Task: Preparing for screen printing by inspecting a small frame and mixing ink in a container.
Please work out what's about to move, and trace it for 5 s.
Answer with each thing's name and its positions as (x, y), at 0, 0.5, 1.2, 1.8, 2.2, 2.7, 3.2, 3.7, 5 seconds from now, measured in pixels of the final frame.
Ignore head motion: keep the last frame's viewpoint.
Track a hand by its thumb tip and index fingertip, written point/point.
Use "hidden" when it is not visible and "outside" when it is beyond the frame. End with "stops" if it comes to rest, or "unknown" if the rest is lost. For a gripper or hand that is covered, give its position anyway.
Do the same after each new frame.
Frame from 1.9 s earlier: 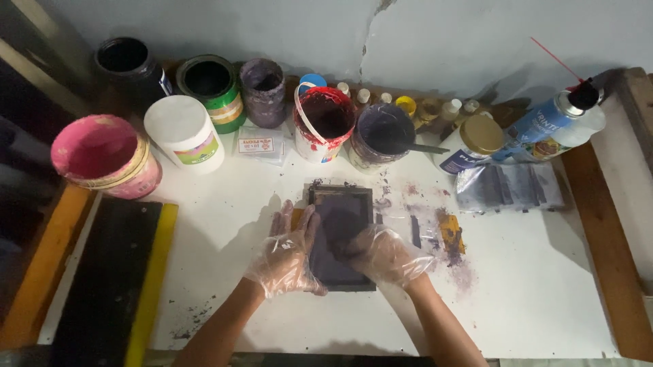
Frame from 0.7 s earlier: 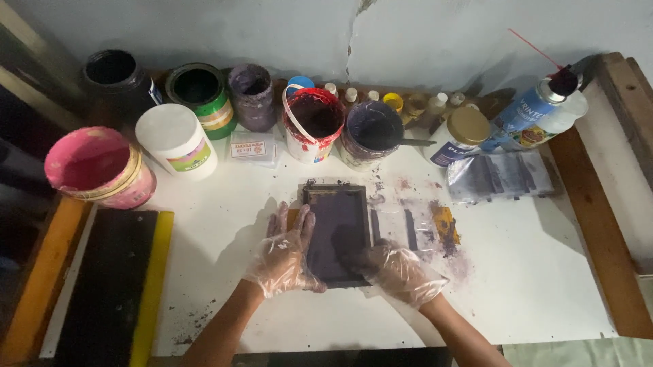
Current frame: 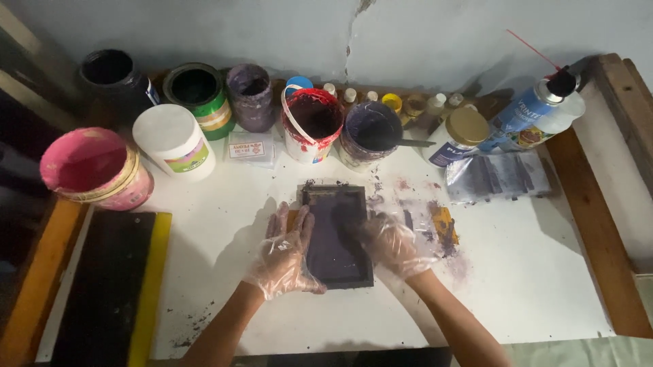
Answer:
dark ink-stained rag: (359, 230) (357, 271) (343, 259) (338, 253) (354, 223) (355, 216) (353, 211) (353, 199) (358, 248)
right hand: (361, 228)/(368, 223) (356, 263)/(348, 259) (340, 257)/(339, 249) (329, 247)/(345, 241) (333, 233)/(351, 228) (331, 231)/(346, 221) (335, 216)/(351, 203) (328, 203)/(343, 195) (347, 256)/(341, 255)

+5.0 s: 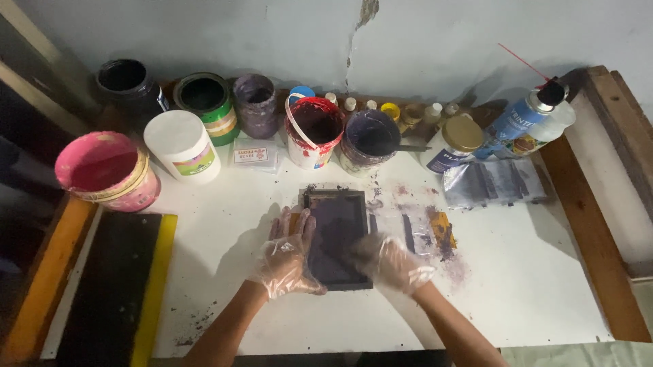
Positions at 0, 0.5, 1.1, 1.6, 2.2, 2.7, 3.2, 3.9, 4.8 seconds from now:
dark ink-stained rag: (358, 251) (362, 229) (371, 241) (364, 263) (346, 207) (346, 267) (347, 210) (352, 241) (353, 221)
right hand: (347, 258)/(342, 258) (347, 236)/(358, 227) (352, 251)/(363, 238) (367, 265)/(363, 268) (329, 235)/(331, 235) (341, 281)/(338, 277) (330, 224)/(345, 215) (338, 249)/(337, 245) (339, 230)/(341, 221)

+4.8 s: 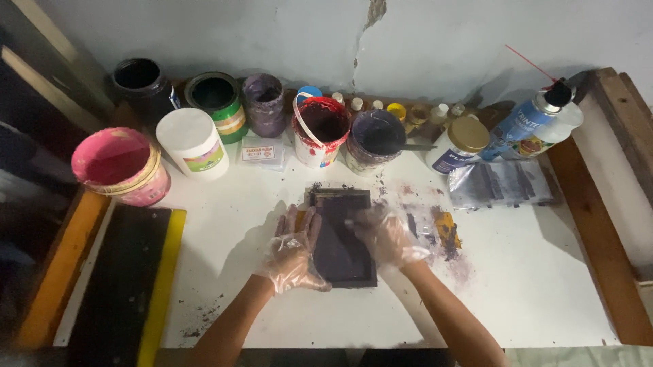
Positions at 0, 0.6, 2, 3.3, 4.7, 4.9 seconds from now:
small screen printing frame: (342, 238) (343, 238) (343, 236) (339, 238) (312, 222) (296, 220)
dark ink-stained rag: (357, 219) (357, 267) (366, 270) (469, 222) (461, 231) (467, 236)
left hand: (326, 289)/(318, 217) (326, 290)/(319, 217) (330, 287)/(321, 211) (321, 241)/(297, 247) (279, 229)/(278, 226) (274, 225)/(255, 233)
right hand: (343, 228)/(345, 219) (347, 274)/(348, 274) (363, 286)/(354, 265) (460, 220)/(448, 210) (445, 230)/(438, 231) (455, 227)/(447, 236)

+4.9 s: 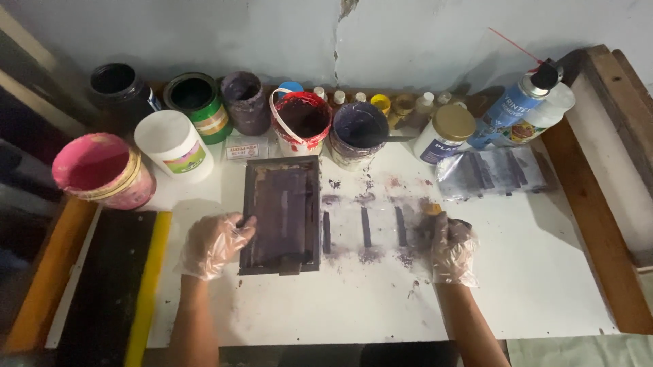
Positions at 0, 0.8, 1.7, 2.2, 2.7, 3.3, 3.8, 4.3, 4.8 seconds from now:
small screen printing frame: (281, 216) (143, 295) (124, 302) stops
dark ink-stained rag: (455, 225) (199, 316) (157, 352) (266, 268) (420, 188) (447, 191) (458, 195) (447, 196) (444, 198)
left hand: (256, 222)/(239, 231) (102, 329)/(80, 359) (73, 320)/(66, 343) (113, 311)/(98, 307) (303, 201)/(301, 200) (307, 203)/(304, 195) (300, 209)/(295, 199) (301, 217)/(298, 202) (303, 219)/(299, 207)
right hand: (442, 217)/(436, 227) (196, 338)/(196, 325) (131, 365)/(142, 349) (250, 271)/(246, 257) (414, 180)/(410, 195) (424, 196)/(430, 189) (429, 197)/(433, 190) (409, 205)/(419, 195) (416, 207)/(420, 198)

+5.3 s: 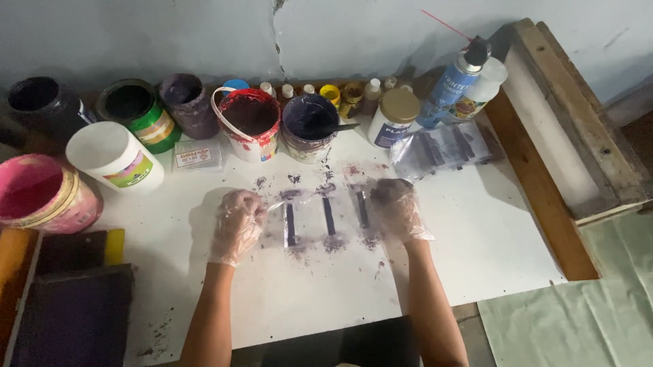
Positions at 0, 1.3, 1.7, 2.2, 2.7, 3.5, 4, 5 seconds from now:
dark ink-stained rag: (391, 188) (527, 124) (509, 125) (521, 123) (428, 147) (330, 153) (331, 153) (359, 182)
clear plastic sheet with three printed stripes: (329, 215) (454, 148) (448, 146) (456, 142) (442, 149) stops
tub of dark purple ink: (310, 125) (310, 125) (310, 125) (310, 125) (310, 125) (309, 128) (308, 133) (307, 172)
ink-covered spatula: (339, 127) (339, 127) (339, 127) (339, 127) (339, 127) (339, 127) (339, 127) (348, 181)
left hand: (256, 209)/(258, 212) (402, 155)/(395, 145) (400, 150)/(398, 141) (397, 148)/(394, 143) (312, 204)/(307, 199) (310, 216)/(308, 206) (298, 202)/(297, 196) (297, 201)/(296, 197)
right hand: (367, 194)/(379, 201) (504, 124)/(514, 120) (494, 119)/(523, 115) (518, 117)/(528, 120) (410, 146)/(411, 136) (309, 138)/(326, 145) (315, 155)/(315, 153) (359, 178)/(358, 168)

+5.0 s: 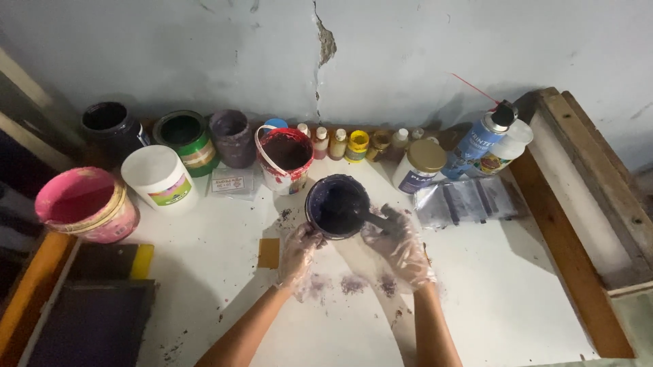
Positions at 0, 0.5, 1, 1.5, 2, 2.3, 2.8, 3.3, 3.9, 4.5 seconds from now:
dark ink-stained rag: (384, 221) (391, 233) (387, 242) (397, 241) (397, 238) (394, 242) (391, 239) (405, 238) (392, 242) (389, 242)
tub of dark purple ink: (337, 207) (347, 219) (354, 227) (354, 228) (358, 232) (358, 229) (348, 222) (347, 222) (351, 226) (351, 225)
ink-covered spatula: (373, 219) (380, 237) (377, 245) (383, 232) (390, 246) (387, 245) (382, 234) (389, 231) (384, 240) (382, 241)
left hand: (323, 234)/(322, 229) (332, 242)/(337, 237) (330, 240)/(333, 228) (331, 242)/(334, 236) (334, 245)/(334, 233) (335, 244)/(334, 233) (328, 237)/(331, 230) (330, 240)/(331, 232) (329, 241)/(328, 225) (328, 238)/(328, 226)
right hand: (384, 218)/(383, 208) (377, 235)/(381, 232) (376, 242)/(380, 243) (381, 244)/(383, 242) (391, 244)/(389, 244) (394, 243)/(388, 243) (405, 233)/(409, 225) (410, 233)/(428, 235) (404, 240)/(385, 239) (396, 245)/(385, 244)

